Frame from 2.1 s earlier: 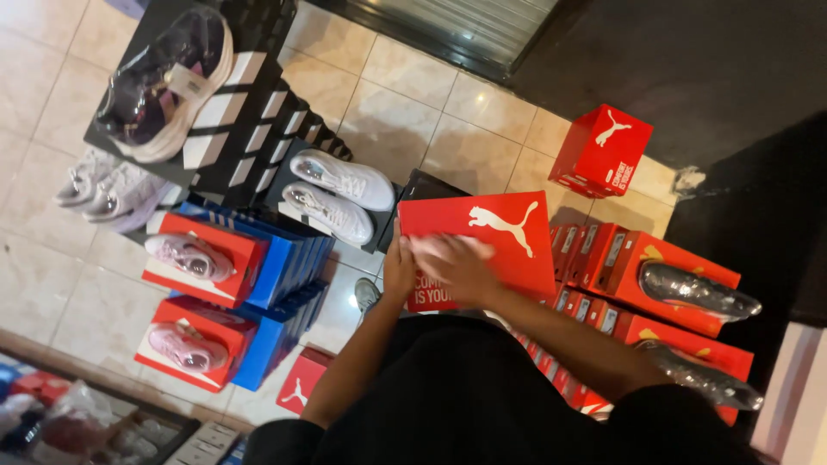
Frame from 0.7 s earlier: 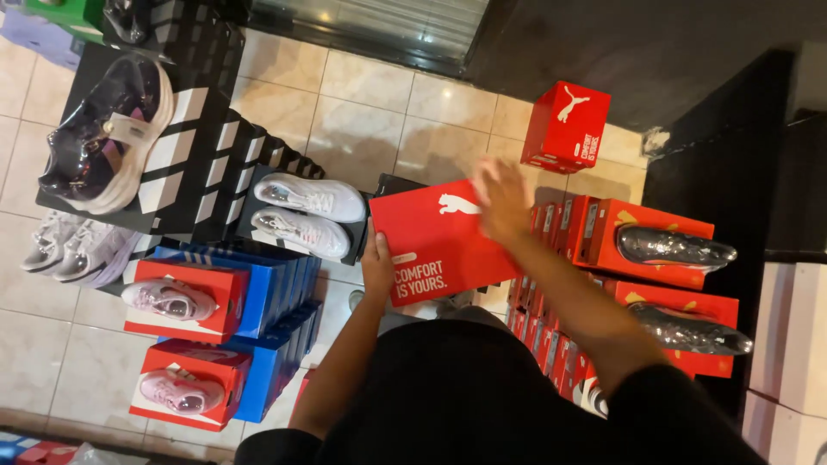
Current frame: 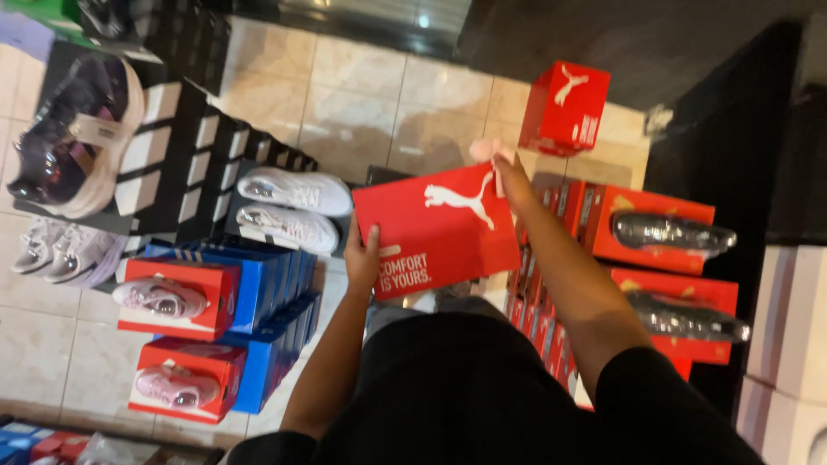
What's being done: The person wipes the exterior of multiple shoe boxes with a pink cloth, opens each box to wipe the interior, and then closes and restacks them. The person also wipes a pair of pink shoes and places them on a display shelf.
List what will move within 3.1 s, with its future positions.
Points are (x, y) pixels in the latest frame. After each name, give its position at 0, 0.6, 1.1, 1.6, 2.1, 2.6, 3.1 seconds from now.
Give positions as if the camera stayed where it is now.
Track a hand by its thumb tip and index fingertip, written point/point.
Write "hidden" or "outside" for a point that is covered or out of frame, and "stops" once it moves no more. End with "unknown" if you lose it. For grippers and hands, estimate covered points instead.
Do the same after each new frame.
pink cloth: (491, 156) (495, 277) (477, 289) (555, 239) (513, 224) (351, 203) (440, 182)
red Puma shoe box: (435, 230) (438, 227) (427, 231) (429, 232) (424, 260) (421, 257) (430, 253)
left hand: (377, 227)/(356, 212) (375, 226)/(355, 206) (368, 229)/(348, 208) (337, 213)/(344, 208) (339, 246)/(342, 239) (374, 235)/(351, 223) (368, 237)/(347, 228)
right hand: (493, 160)/(506, 145) (506, 275)/(480, 250) (453, 275)/(458, 256) (566, 253)/(550, 239) (520, 217)/(518, 232) (361, 207)/(365, 212) (444, 193)/(444, 182)

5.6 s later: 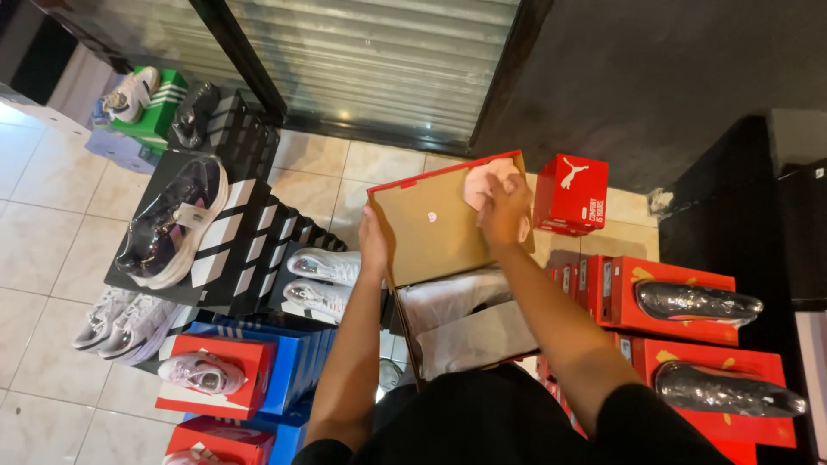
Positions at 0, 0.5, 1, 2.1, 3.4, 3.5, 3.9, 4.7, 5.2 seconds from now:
pink cloth: (490, 186) (486, 193) (559, 364) (602, 384) (800, 395) (799, 381) (677, 263) (603, 237) (615, 216)
red Puma shoe box: (459, 271) (456, 270) (477, 303) (529, 298) (727, 300) (722, 290) (635, 166) (593, 202) (600, 189)
left hand: (367, 202)/(372, 199) (366, 204)/(371, 199) (362, 282)/(412, 275) (469, 300)/(447, 283) (711, 267)/(697, 240) (703, 255)/(689, 231) (621, 158)/(595, 157) (577, 199)/(562, 190) (583, 186)/(566, 188)
right hand: (492, 175)/(511, 175) (480, 205)/(485, 190) (552, 342)/(543, 339) (619, 360)/(611, 386) (797, 352)/(787, 326) (797, 338)/(789, 310) (667, 277)/(676, 271) (600, 226)/(594, 231) (613, 207)/(611, 210)

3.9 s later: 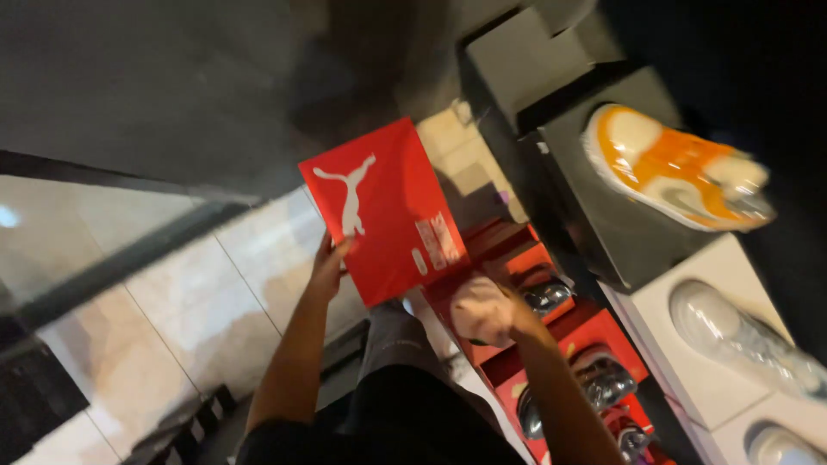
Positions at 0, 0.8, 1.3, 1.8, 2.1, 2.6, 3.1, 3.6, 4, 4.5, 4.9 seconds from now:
pink cloth: (481, 310) (430, 220) (423, 199) (430, 196) (415, 264) (545, 453) outside outside outside outside outside
red Puma shoe box: (382, 211) (401, 181) (397, 165) (394, 159) (375, 163) stops
left hand: (355, 238)/(337, 226) (381, 197)/(364, 189) (377, 178)/(365, 182) (373, 185)/(363, 187) (400, 267)/(402, 257) (527, 460)/(525, 423) outside outside outside outside outside
right hand: (478, 342)/(484, 323) (420, 208)/(418, 216) (417, 188)/(417, 193) (420, 177)/(423, 185) (431, 258)/(426, 244) outside/(553, 442) outside outside outside outside outside

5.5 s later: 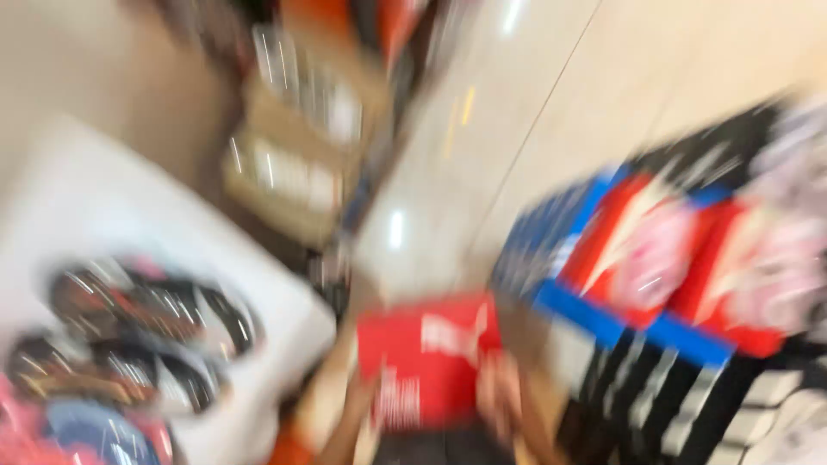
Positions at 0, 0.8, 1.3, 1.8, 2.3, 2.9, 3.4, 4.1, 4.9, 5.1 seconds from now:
pink cloth: (498, 391) outside outside outside outside outside outside outside outside outside
red Puma shoe box: (429, 363) outside outside outside outside outside outside outside outside outside
left hand: (388, 369)/(371, 352) outside outside outside outside outside outside outside outside outside
right hand: (537, 390)/(544, 368) outside outside outside outside outside outside outside outside outside

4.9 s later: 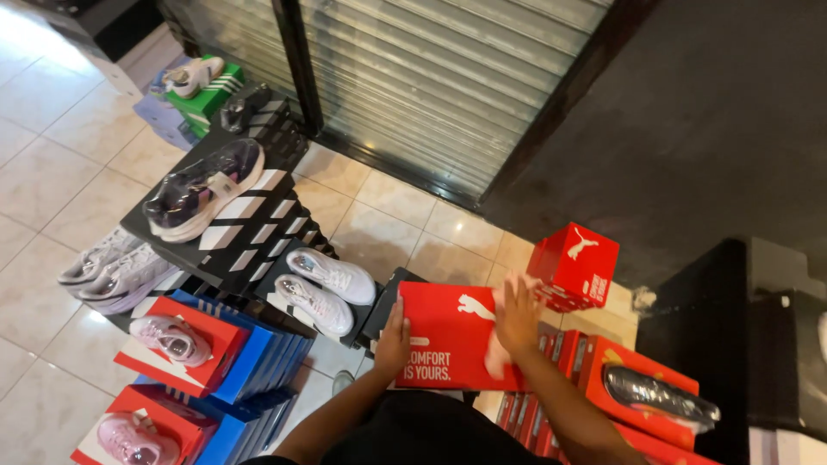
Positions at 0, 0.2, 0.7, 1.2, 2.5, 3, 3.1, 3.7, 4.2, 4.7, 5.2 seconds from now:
pink cloth: (509, 328) (440, 322) (500, 333) (512, 385) (445, 352) (492, 213) (467, 216) (437, 233) (430, 240) (511, 422) (529, 415)
red Puma shoe box: (459, 336) (463, 338) (455, 339) (465, 335) (485, 298) (448, 271) (447, 270) (444, 271) (438, 274) (475, 292) (475, 319)
left hand: (407, 320)/(400, 297) (406, 318)/(399, 295) (399, 320)/(392, 297) (412, 324)/(411, 299) (416, 306)/(443, 280) (357, 231)/(373, 222) (354, 228)/(372, 223) (346, 225)/(363, 229) (340, 230)/(359, 232) (412, 324)/(415, 294) (453, 399)/(479, 371)
right hand: (495, 306)/(503, 283) (434, 330)/(433, 312) (518, 294)/(522, 291) (541, 385)/(528, 376) (494, 325)/(513, 312) (478, 210)/(480, 204) (462, 213)/(462, 202) (410, 224)/(425, 209) (416, 226)/(416, 217) (507, 397)/(494, 380) (522, 395)/(517, 386)

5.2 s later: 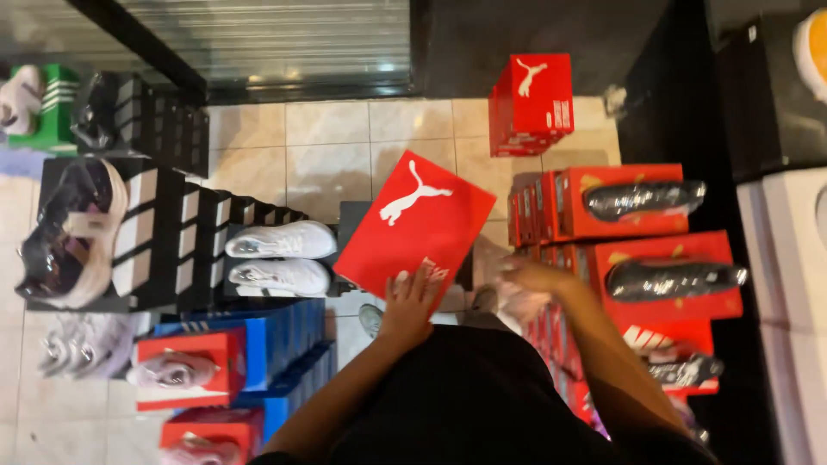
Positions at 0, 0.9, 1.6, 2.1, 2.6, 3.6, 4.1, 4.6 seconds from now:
pink cloth: (510, 287) (483, 279) (549, 157) (592, 112) (591, 119) (596, 95) (427, 268) (415, 364)
red Puma shoe box: (415, 232) (431, 232) (497, 113) (557, 81) (556, 86) (554, 70) stops
left hand: (430, 311)/(440, 279) (411, 253)/(383, 242) (489, 128)/(452, 124) (536, 101)/(514, 101) (535, 102)/(513, 109) (529, 76)/(519, 92) (427, 264)/(411, 253) (398, 384)/(395, 368)
right hand: (497, 273)/(492, 265) (464, 257)/(467, 249) (542, 138)/(541, 147) (587, 93)/(585, 97) (582, 99)/(587, 99) (605, 76)/(610, 81) (447, 285)/(431, 244) (406, 359)/(394, 356)

